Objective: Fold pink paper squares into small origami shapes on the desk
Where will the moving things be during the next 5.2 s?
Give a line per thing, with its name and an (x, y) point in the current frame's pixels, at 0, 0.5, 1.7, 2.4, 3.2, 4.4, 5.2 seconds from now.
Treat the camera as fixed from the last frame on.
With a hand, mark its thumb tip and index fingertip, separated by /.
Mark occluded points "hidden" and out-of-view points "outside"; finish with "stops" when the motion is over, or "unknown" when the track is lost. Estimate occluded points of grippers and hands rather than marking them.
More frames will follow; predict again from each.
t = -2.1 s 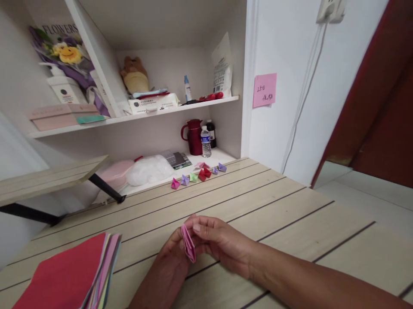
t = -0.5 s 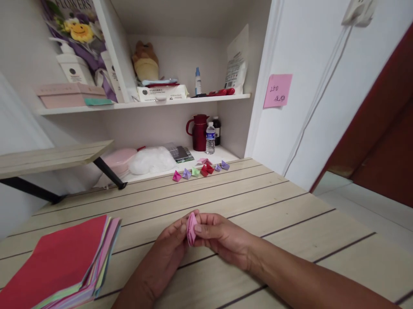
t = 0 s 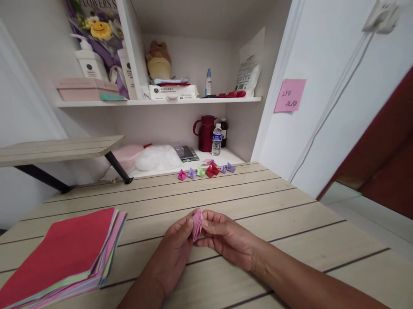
folded pink origami paper: (197, 225) (195, 222) (200, 225) (197, 222) (198, 220) (197, 215) (194, 219)
left hand: (196, 218)/(206, 214) (193, 215)/(203, 215) (198, 223)/(205, 214) (195, 220)/(203, 210) (195, 216)/(204, 216) (195, 217)/(201, 216) (195, 217)/(195, 216)
right hand: (202, 224)/(201, 225) (201, 218)/(194, 215) (207, 213)/(199, 223) (206, 210)/(198, 221) (203, 220)/(204, 214) (198, 217)/(202, 214) (198, 217)/(198, 218)

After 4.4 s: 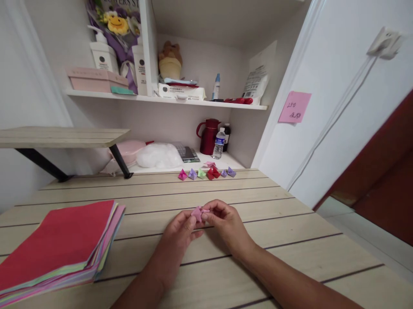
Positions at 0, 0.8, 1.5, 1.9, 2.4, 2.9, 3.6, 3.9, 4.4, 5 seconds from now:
folded pink origami paper: (198, 215) (195, 218) (196, 216) (197, 216) (196, 216) (197, 218) (197, 220) (198, 226) (198, 227) (202, 227)
left hand: (197, 216)/(201, 216) (196, 216)/(195, 216) (194, 214)/(198, 217) (197, 216)/(199, 220) (197, 218)/(197, 222) (197, 219)/(197, 221) (198, 220)/(199, 221) (197, 223)/(199, 227) (199, 224)/(201, 224) (201, 226)/(199, 220)
right hand: (200, 216)/(203, 213) (200, 216)/(198, 218) (197, 224)/(199, 222) (193, 224)/(204, 231) (194, 224)/(203, 231) (200, 225)/(201, 213) (200, 220)/(205, 225) (199, 234)/(198, 214) (198, 231)/(199, 225) (201, 227)/(198, 224)

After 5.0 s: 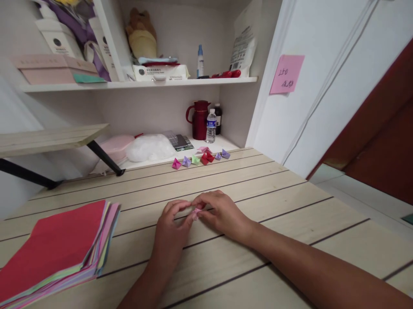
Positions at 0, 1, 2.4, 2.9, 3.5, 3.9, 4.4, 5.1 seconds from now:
left hand: (195, 213)/(193, 206) (194, 217)/(193, 214) (194, 216)/(196, 217) (193, 213)/(194, 216) (191, 216)/(192, 219) (187, 215)/(192, 219) stops
right hand: (195, 213)/(192, 211) (201, 216)/(201, 215) (199, 216)/(198, 217) (198, 215)/(196, 217) (199, 214)/(198, 210) (201, 210)/(200, 208) (199, 215)/(193, 214) (203, 208)/(195, 208)

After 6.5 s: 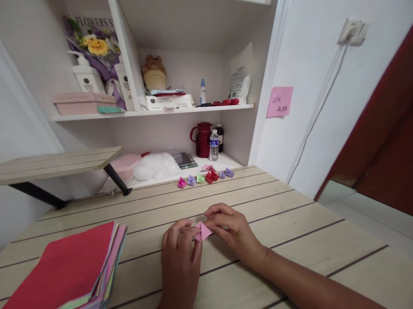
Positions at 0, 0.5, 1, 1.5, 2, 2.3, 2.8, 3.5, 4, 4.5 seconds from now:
left hand: (193, 235)/(200, 231) (200, 237)/(207, 234) (193, 235)/(199, 232) (196, 235)/(200, 233) (196, 233)/(201, 233) (199, 231)/(201, 236) (201, 235)/(202, 238) (202, 233)/(206, 238) (201, 232)/(200, 221) (203, 234)/(206, 240)
right hand: (209, 224)/(203, 229) (208, 226)/(203, 228) (211, 240)/(200, 236) (210, 233)/(203, 236) (207, 233)/(202, 231) (207, 237)/(202, 232) (205, 237)/(203, 235) (205, 232)/(207, 235) (210, 229)/(208, 233) (209, 234)/(208, 240)

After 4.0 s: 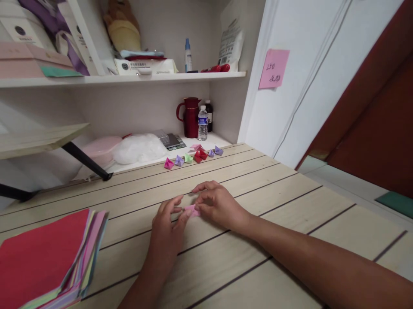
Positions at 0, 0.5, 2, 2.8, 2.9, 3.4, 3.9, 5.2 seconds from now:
left hand: (187, 210)/(186, 200) (189, 212)/(192, 217) (186, 211)/(189, 209) (187, 215)/(190, 213) (185, 215)/(189, 214) (188, 210)/(186, 202) (187, 214)/(189, 207) (185, 217)/(190, 220)

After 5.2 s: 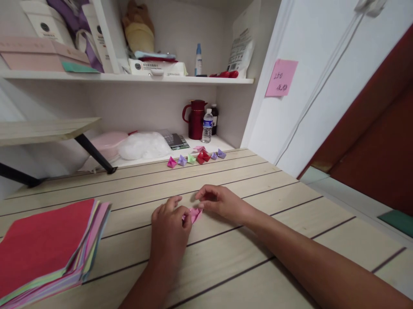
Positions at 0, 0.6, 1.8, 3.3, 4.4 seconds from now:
folded pink origami paper: (195, 215) (193, 216) (195, 219) (186, 223) (186, 220)
left hand: (185, 214)/(190, 218) (189, 214)/(192, 219) (191, 214)/(195, 219) (174, 228)/(189, 219) (182, 224)/(188, 219)
right hand: (199, 204)/(198, 203) (200, 209)/(199, 214) (198, 221)/(197, 215) (190, 216)/(189, 218) (190, 222)/(191, 223)

